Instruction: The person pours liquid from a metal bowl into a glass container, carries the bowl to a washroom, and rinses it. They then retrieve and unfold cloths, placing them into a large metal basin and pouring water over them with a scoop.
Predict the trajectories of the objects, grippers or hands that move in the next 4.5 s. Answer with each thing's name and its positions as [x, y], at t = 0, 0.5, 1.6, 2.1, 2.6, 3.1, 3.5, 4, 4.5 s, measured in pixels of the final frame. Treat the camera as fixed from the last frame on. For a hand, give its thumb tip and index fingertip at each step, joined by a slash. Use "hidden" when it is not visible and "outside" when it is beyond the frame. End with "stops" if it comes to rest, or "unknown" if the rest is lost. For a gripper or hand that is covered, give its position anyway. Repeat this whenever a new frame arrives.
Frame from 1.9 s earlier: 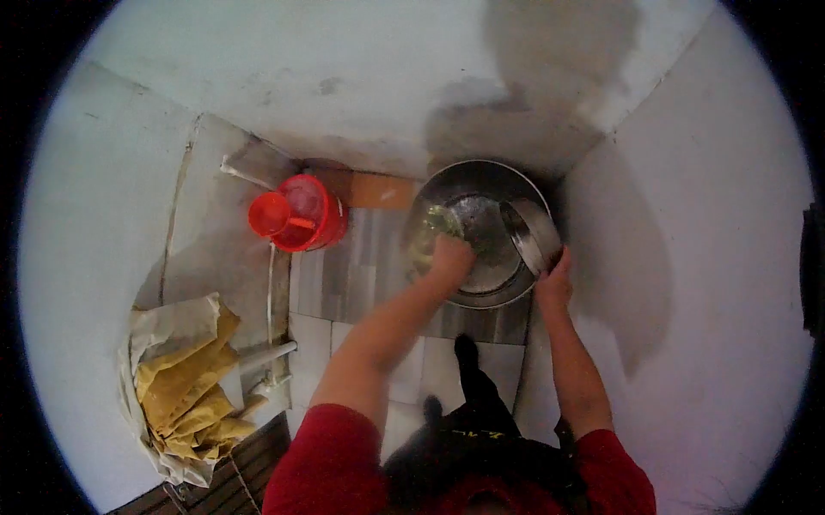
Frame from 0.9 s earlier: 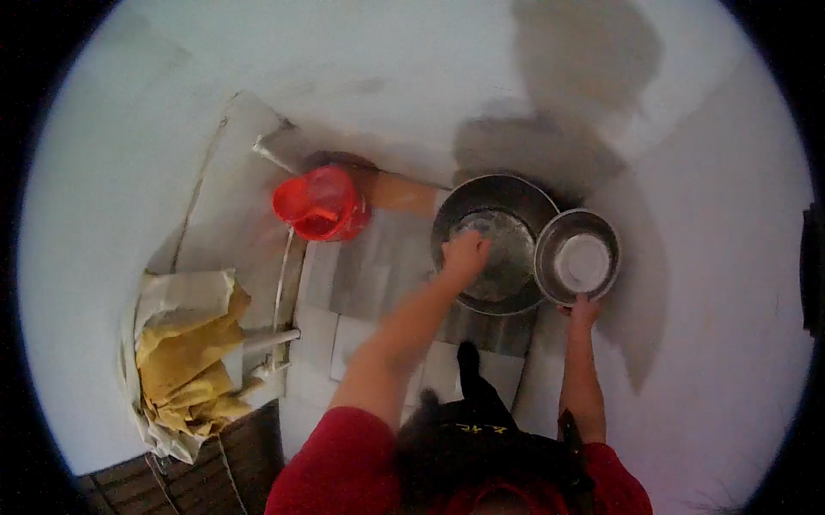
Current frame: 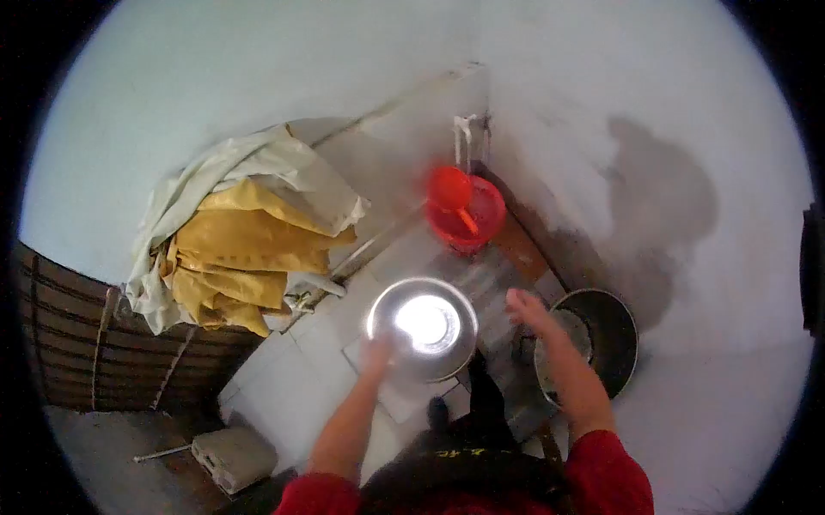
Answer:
small steel bowl: [423, 328] [386, 345] [378, 347] [376, 358] [366, 366] [370, 365] [465, 385] [599, 357] [607, 343]
clear glass pitcher: [376, 322] [354, 320] [344, 325] [341, 336] [337, 338] [343, 328] [429, 337] [585, 313] [597, 303]
red plastic water scoop: [450, 188] [450, 188] [455, 202] [473, 197] [461, 212] [532, 259] [592, 363] [627, 396] [625, 401]
left hand: [384, 337]/[381, 331] [354, 351]/[354, 354] [354, 352]/[347, 353] [349, 365]/[346, 368] [344, 370]/[340, 373] [337, 365]/[332, 358] [432, 359]/[427, 349] [579, 338]/[570, 334] [590, 327]/[588, 325]
right hand: [509, 295]/[508, 291] [471, 138]/[478, 121] [463, 236]/[472, 233] [487, 223]/[492, 207] [467, 246]/[468, 246] [534, 316]/[531, 310] [584, 406]/[584, 406] [603, 441]/[602, 439] [601, 445]/[601, 443]

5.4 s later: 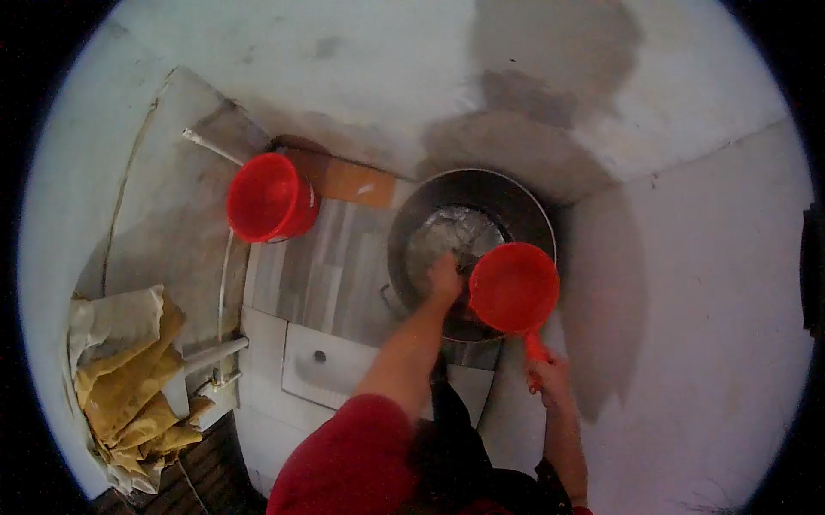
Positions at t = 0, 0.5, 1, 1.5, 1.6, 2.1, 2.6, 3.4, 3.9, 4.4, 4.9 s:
small steel bowl: [467, 313] [472, 297] [469, 291] [445, 254] [447, 254] [446, 233] [468, 248] [222, 386] [205, 434] [236, 510] outside
clear glass pitcher: [443, 241] [448, 239] [449, 223] [475, 190] [482, 187] [497, 165] [382, 167] [215, 390] [229, 444] [279, 509] outside
red plastic water scoop: [514, 288] [530, 250] [541, 262] [545, 293] [544, 295] [541, 299] [539, 297] [473, 224] [239, 222] [239, 222] hidden
left hand: [460, 273]/[455, 262] [456, 275]/[456, 269] [463, 255]/[464, 248] [491, 242]/[491, 236] [494, 244]/[494, 238] [496, 230]/[497, 226] [418, 213]/[411, 198] [230, 400]/[231, 403] [236, 443]/[245, 442] [276, 503]/[287, 500] outside
right hand: [530, 362]/[531, 356] [548, 323]/[548, 312] [555, 327]/[555, 321] [556, 358]/[557, 352] [555, 361]/[555, 354] [551, 365]/[552, 358] [544, 366]/[546, 355] [461, 312]/[466, 304] [200, 270]/[219, 274] [241, 464]/[245, 459] outside

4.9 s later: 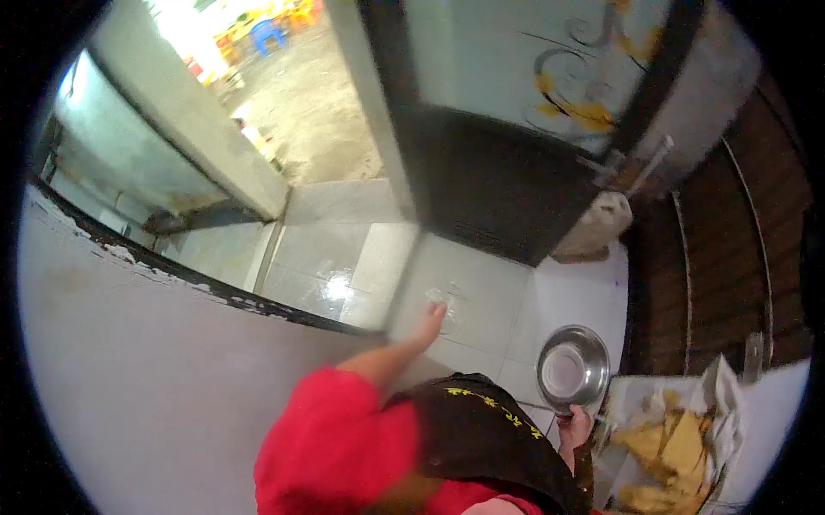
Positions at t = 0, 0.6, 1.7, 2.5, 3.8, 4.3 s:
small steel bowl: [572, 370] [434, 205] [324, 89] [333, 37] [423, 13] [423, 13]
clear glass pitcher: [446, 304] [308, 266] [260, 156] [272, 89] [387, 8] [387, 4]
left hand: [444, 308]/[443, 310] [292, 277]/[306, 278] [248, 158]/[251, 162] [265, 89]/[267, 91] [384, 7]/[380, 11] [383, 2]/[386, 4]
right hand: [574, 406]/[572, 404] [467, 211]/[466, 215] [331, 100]/[329, 103] [338, 46]/[336, 47] [377, 20]/[381, 23] [352, 40]/[355, 43]

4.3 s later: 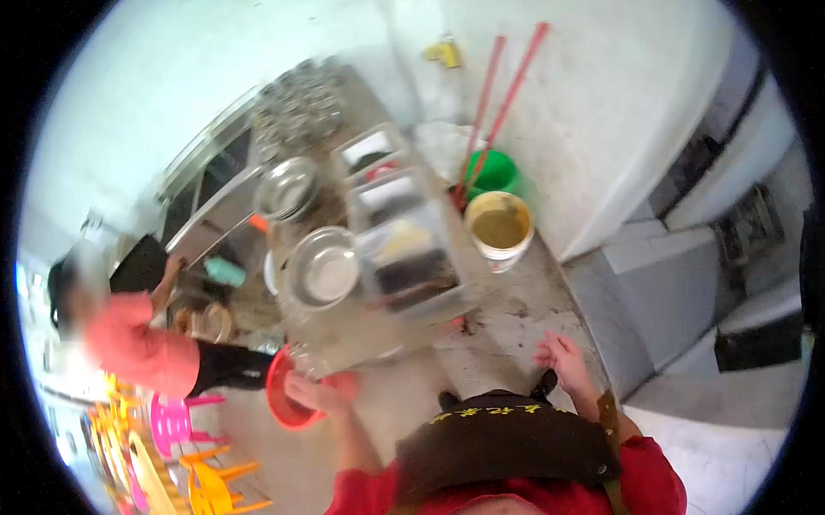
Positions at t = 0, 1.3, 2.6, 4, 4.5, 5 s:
white and yellow cloth: hidden [617, 42] [617, 42] [627, 23] [649, 24] [664, 33]
left hand: [292, 376]/[298, 370] [727, 188]/[721, 201] [635, 73]/[628, 73] outside [668, 8]/[667, 5] [649, 41]/[645, 30]
right hand: [554, 337]/[544, 338] [729, 233]/[733, 232] [696, 121]/[695, 124] [684, 94]/[684, 96] [660, 14]/[668, 14] [688, 16]/[692, 19]

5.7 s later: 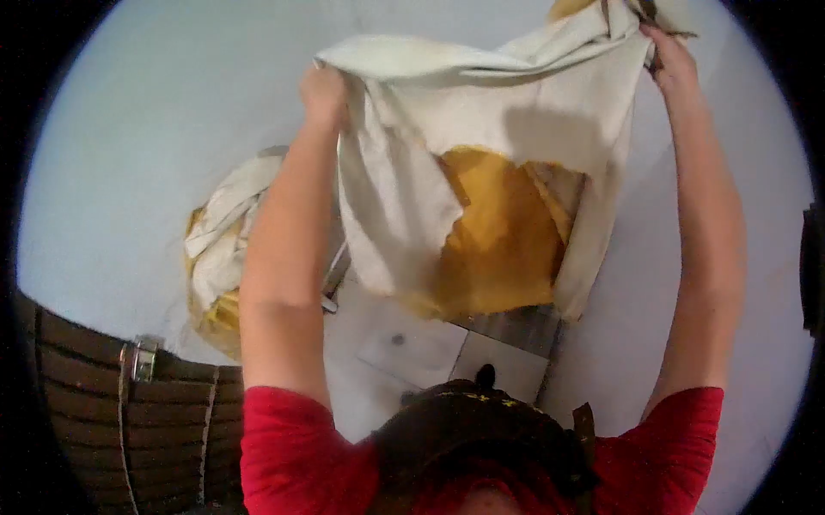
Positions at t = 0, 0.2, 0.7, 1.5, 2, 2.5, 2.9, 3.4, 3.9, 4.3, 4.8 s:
white and yellow cloth: [483, 174] [557, 138] [611, 126] [591, 145] [523, 225] stops
white and yellow cloth: [222, 251] [222, 251] [222, 251] [222, 251] [222, 251] [229, 244] [268, 219] [289, 219] [332, 208] [318, 213] [351, 172]
left hand: [335, 73]/[337, 68] [424, 5]/[421, 1] [532, 45]/[538, 43] [562, 186]/[564, 180] [279, 233]/[253, 259] [236, 254]/[237, 263] [354, 178]/[357, 195] [367, 224]/[359, 223] [262, 241]/[234, 242] [223, 251]/[222, 252] [156, 149]/[154, 146]
right hand: [643, 24]/[648, 20] [702, 12]/[701, 10] [711, 43]/[709, 34] [628, 115]/[634, 108] [592, 265]/[593, 258] [587, 255]/[587, 255] [485, 192]/[476, 210] [394, 153]/[389, 153] [455, 107]/[450, 104] [468, 82]/[463, 78] [540, 20]/[542, 23]

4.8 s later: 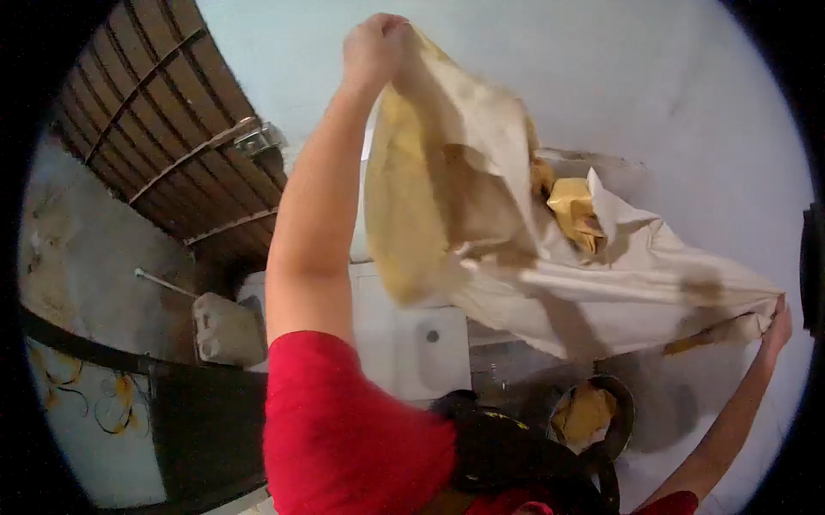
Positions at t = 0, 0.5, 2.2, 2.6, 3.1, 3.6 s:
white and yellow cloth: [541, 232] [619, 295] hidden [311, 291] [161, 364] outside
left hand: [403, 30]/[405, 25] [532, 57]/[526, 53] unknown

